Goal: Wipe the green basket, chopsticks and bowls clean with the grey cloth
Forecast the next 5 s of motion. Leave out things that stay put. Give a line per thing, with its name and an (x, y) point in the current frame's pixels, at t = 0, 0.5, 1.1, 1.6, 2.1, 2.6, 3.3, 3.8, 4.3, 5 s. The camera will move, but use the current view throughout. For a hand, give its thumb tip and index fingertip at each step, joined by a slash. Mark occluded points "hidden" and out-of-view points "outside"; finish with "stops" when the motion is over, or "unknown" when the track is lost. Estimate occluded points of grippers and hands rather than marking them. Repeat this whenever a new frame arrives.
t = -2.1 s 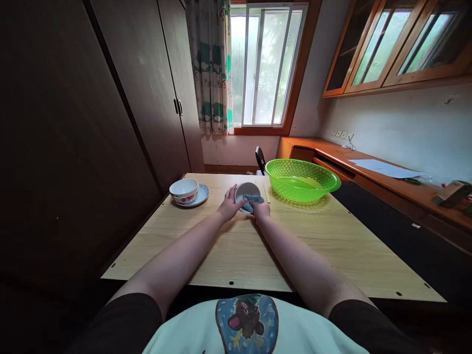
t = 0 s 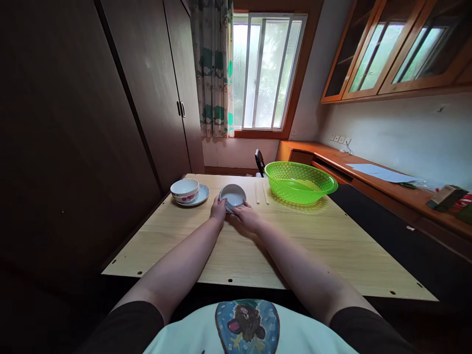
white bowl with small red print: (232, 199) (232, 199) (236, 202) (234, 201) (235, 199) (237, 201) (242, 202) (245, 203) (245, 203) (245, 197)
grey cloth: (231, 207) (232, 207) (235, 205) (233, 206) (233, 205) (237, 206) (246, 204) (250, 204) (251, 203) (248, 206)
left hand: (226, 198)/(225, 194) (227, 197)/(225, 196) (229, 201)/(228, 195) (227, 198)/(228, 195) (228, 197)/(228, 194) (230, 199)/(230, 197) (236, 201)/(234, 193) (239, 202)/(236, 192) (239, 202)/(236, 192) (246, 208)/(236, 192)
right hand: (231, 216)/(226, 212) (235, 211)/(232, 207) (241, 211)/(235, 211) (239, 210)/(233, 207) (239, 209)/(234, 207) (240, 208)/(241, 213) (244, 206)/(252, 198) (249, 199)/(254, 199) (249, 199)/(256, 196) (244, 202)/(245, 202)

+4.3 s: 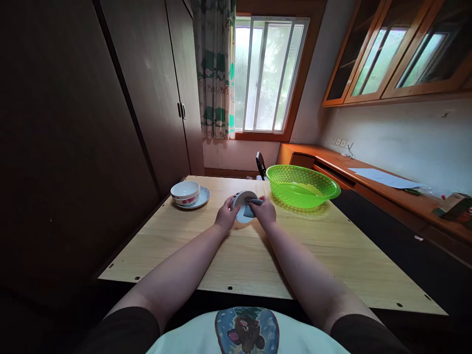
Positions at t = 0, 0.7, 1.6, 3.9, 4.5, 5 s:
white bowl with small red print: (245, 206) (245, 200) (232, 200) hidden (236, 203) (236, 203)
grey cloth: (251, 206) (248, 210) (233, 208) (237, 206) stops
left hand: (238, 205)/(236, 195) (246, 212)/(236, 195) (226, 198)/(226, 202) unknown
right hand: (250, 202)/(256, 200) (244, 205)/(245, 205) (235, 218)/(229, 211) (235, 216)/(231, 217) (236, 213)/(233, 214) (238, 211)/(235, 212)

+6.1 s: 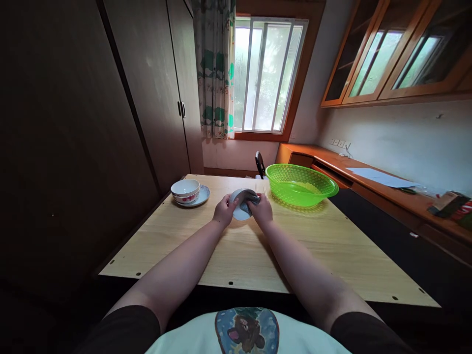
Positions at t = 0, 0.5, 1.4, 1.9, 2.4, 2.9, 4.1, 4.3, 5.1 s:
grey cloth: (248, 202) (249, 202) (248, 207) (245, 210) (247, 210) (248, 207) (253, 197) (238, 203) (239, 206)
left hand: (237, 198)/(237, 197) (240, 201)/(240, 201) (238, 208)/(237, 191) (234, 203)/(235, 193) (236, 204)/(238, 197) (241, 210)/(235, 191) (234, 200)/(234, 205) stops
right hand: (248, 201)/(254, 195) (248, 202)/(254, 197) (246, 204)/(249, 205) (242, 209)/(245, 208) (244, 206)/(246, 207) (244, 203)/(245, 203) (256, 195)/(261, 191) (240, 209)/(236, 203) (241, 214)/(238, 213)

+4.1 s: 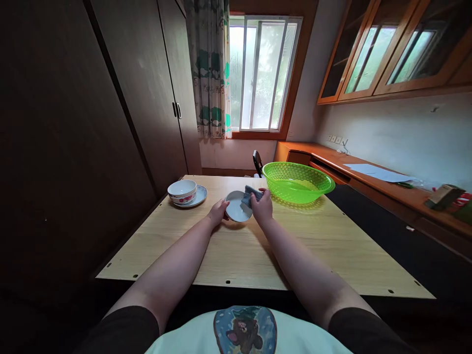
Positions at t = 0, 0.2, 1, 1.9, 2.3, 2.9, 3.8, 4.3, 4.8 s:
white bowl with small red print: (237, 206) (237, 204) (238, 204) (233, 198) (236, 198) (241, 202) (237, 194) (240, 198) (242, 203)
grey cloth: (250, 196) (235, 202) (236, 205) (236, 204) (242, 202) (245, 207) (252, 202) (250, 198) (253, 199)
left hand: (231, 199)/(231, 205) (232, 200)/(232, 204) (232, 203)/(233, 201) (225, 197)/(227, 196) (230, 201)/(226, 189) (233, 201)/(227, 187) (241, 206)/(239, 208) (238, 201)/(237, 203) (239, 201)/(238, 204)
right hand: (253, 193)/(258, 189) (237, 209)/(233, 202) (238, 213)/(235, 212) (238, 205)/(240, 208) (244, 201)/(249, 194) (245, 203)/(244, 204) (254, 192)/(251, 201) (248, 194)/(250, 192) (251, 192)/(254, 198)

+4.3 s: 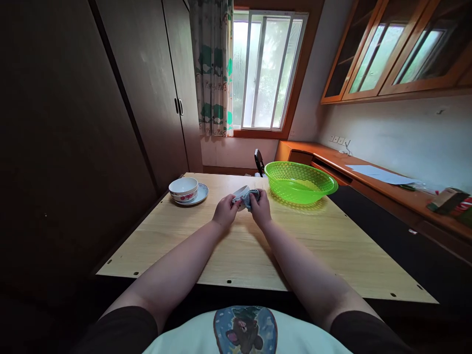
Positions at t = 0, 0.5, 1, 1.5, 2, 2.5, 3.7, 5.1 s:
white bowl with small red print: (242, 198) (244, 202) (244, 205) (242, 207) (240, 205) (239, 207) (233, 205) (240, 207)
grey cloth: (252, 198) (255, 198) (255, 197) (251, 208) (250, 209) (248, 208) (238, 199) (253, 211)
left hand: (240, 200)/(239, 202) (240, 200)/(239, 203) (242, 202)/(240, 206) (238, 197)/(236, 205) (234, 194)/(234, 205) (234, 194)/(232, 207) (228, 190)/(229, 202) (228, 191)/(227, 201)
right hand: (251, 194)/(252, 191) (253, 191)/(256, 198) (252, 190)/(254, 197) (254, 192)/(253, 199) (250, 191)/(247, 195) (251, 191)/(244, 194) (239, 201)/(237, 192) (254, 193)/(254, 205)

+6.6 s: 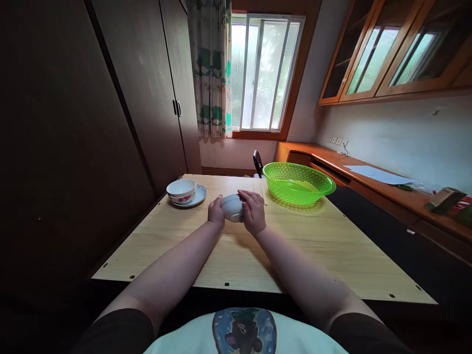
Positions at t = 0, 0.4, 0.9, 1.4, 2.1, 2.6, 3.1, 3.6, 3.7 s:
white bowl with small red print: (232, 207) (234, 206) (235, 209) (232, 213) (234, 211) (232, 207) (243, 202) stops
grey cloth: (243, 212) (246, 210) (248, 219) (238, 218) (243, 218) (243, 217) (248, 219) (244, 225) (245, 225)
left hand: (223, 194)/(222, 201) (224, 196)/(225, 199) (222, 191)/(224, 200) (232, 199)/(227, 210) (225, 197)/(223, 206) (221, 195)/(220, 201) (225, 191)/(228, 188) (225, 192)/(231, 196) (226, 192)/(230, 199)
right hand: (243, 202)/(237, 190) (249, 196)/(242, 189) (249, 194)/(250, 206) (237, 203)/(234, 205) (242, 201)/(237, 192) (246, 199)/(240, 189) (261, 191)/(257, 198) (254, 191)/(242, 197) (255, 191)/(245, 197)

